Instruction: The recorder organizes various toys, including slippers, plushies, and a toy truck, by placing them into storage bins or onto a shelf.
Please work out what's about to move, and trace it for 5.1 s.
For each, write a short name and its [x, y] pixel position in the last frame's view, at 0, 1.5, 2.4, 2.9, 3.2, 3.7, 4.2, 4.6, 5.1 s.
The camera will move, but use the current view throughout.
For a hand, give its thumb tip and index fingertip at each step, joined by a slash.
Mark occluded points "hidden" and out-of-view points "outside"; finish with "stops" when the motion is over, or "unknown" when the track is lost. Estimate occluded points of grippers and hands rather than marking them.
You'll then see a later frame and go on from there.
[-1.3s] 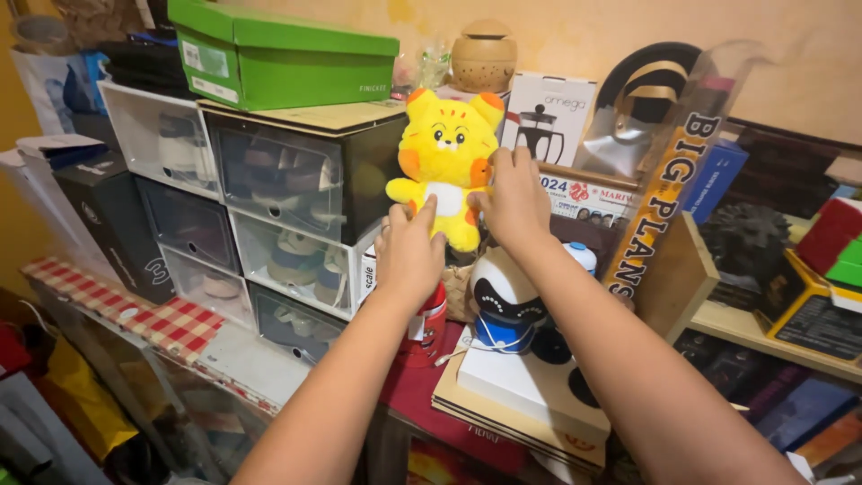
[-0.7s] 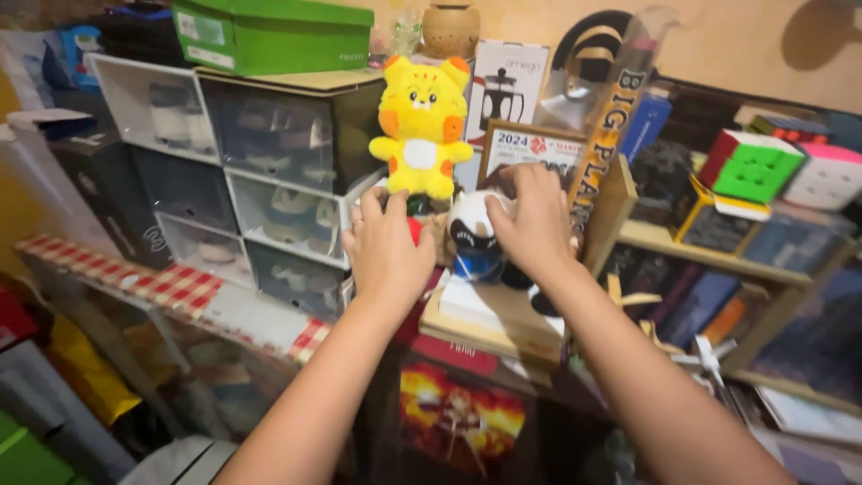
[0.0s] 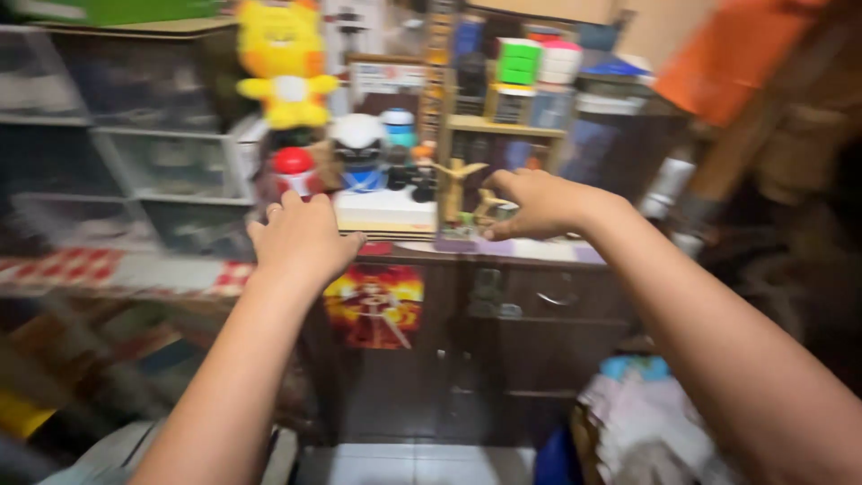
left hand: [360, 245]/[322, 218] outside outside outside outside outside outside outside outside

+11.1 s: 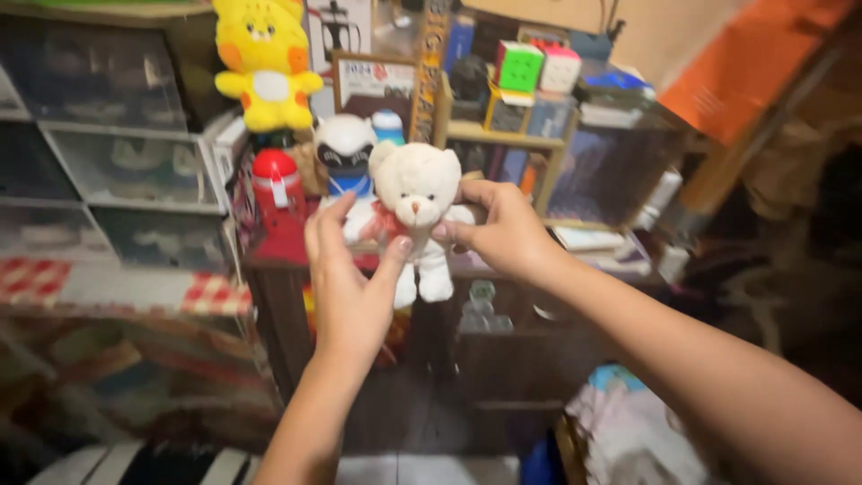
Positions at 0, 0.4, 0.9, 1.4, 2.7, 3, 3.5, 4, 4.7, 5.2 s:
white teddy bear with red ribbon: [415, 220] [311, 71] [290, 89] [292, 108] [240, 97] stops
left hand: [402, 242]/[351, 200] [286, 181]/[254, 152] [302, 170]/[284, 138] [304, 169]/[290, 140] [288, 156]/[261, 127] [346, 181]/[329, 146] [667, 364]/[667, 296] outside outside outside
right hand: [433, 231]/[432, 206] [344, 93]/[350, 78] [317, 103]/[324, 91] [317, 124]/[316, 105] [322, 150]/[332, 124] [379, 193]/[396, 164] outside outside outside outside

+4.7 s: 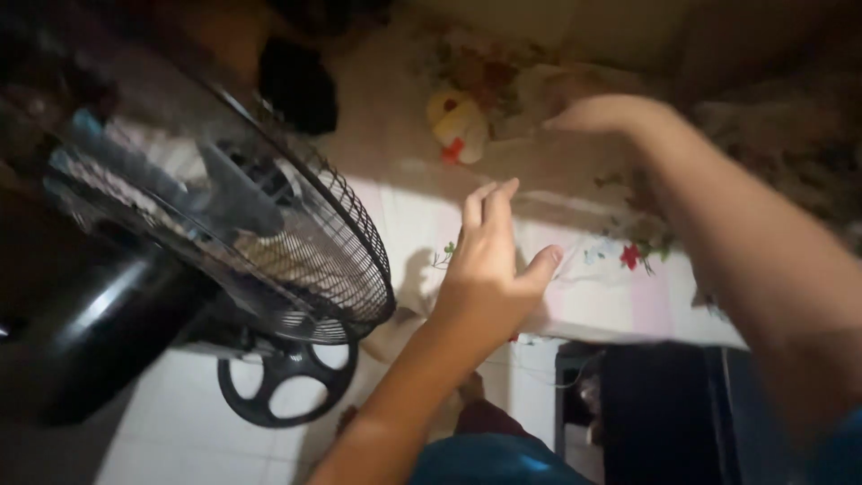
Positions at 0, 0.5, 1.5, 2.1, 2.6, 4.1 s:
ice cream cone plush: [457, 125] [457, 125] [483, 109] [466, 123] [467, 235] [63, 464]
left hand: [552, 253]/[506, 182] [478, 163]/[455, 130] [447, 150]/[420, 137] [441, 168]/[404, 155] [490, 285]/[420, 229] outside
right hand: [537, 136]/[546, 115] [521, 108]/[521, 95] [469, 143]/[463, 131] [493, 150]/[478, 129] [505, 253]/[470, 223] [142, 427]/[34, 305]

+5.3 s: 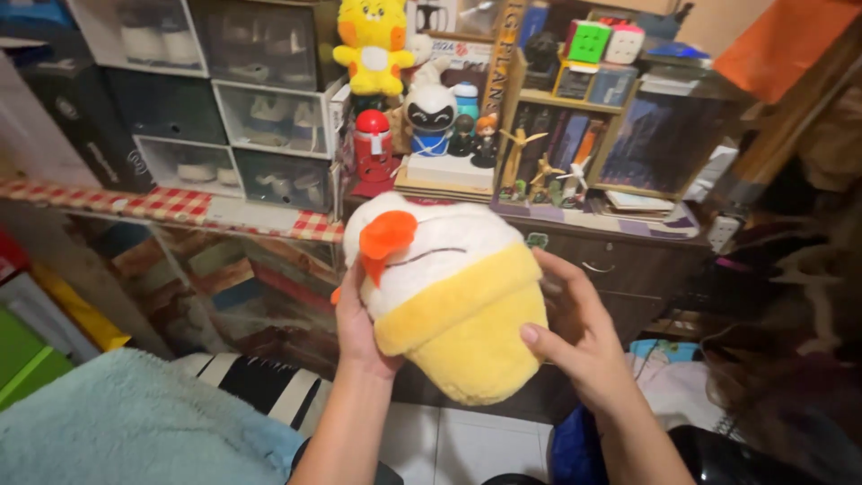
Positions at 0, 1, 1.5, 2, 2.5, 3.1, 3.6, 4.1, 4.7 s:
ice cream cone plush: [447, 296] [460, 188] [464, 3] [441, 42] [439, 70] [432, 78] [433, 73] [443, 73] [474, 58]
left hand: [356, 262]/[391, 240] [451, 184]/[410, 153] [412, 138]/[384, 140] [396, 158]/[371, 153] [429, 155]/[410, 144] [438, 166]/[420, 134] [435, 174]/[418, 143] [433, 178]/[409, 147] [426, 188]/[395, 157]
right hand: [533, 332]/[532, 271] [477, 214]/[476, 174] [476, 24]/[487, 4] [455, 50]/[456, 25] [455, 78]/[465, 58] [425, 98]/[442, 36] [421, 108]/[436, 39] [431, 116]/[445, 46] [456, 141]/[473, 76]

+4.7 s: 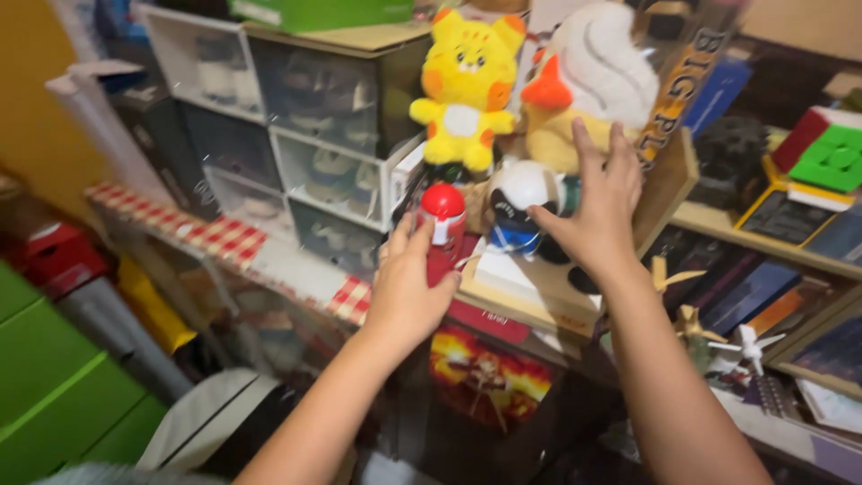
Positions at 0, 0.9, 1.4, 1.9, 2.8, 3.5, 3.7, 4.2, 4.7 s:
left hand: [457, 277]/[425, 220] outside/[217, 454] outside outside outside outside outside outside unknown
right hand: [532, 213]/[579, 121] [451, 452]/[473, 339] outside outside outside outside outside outside unknown

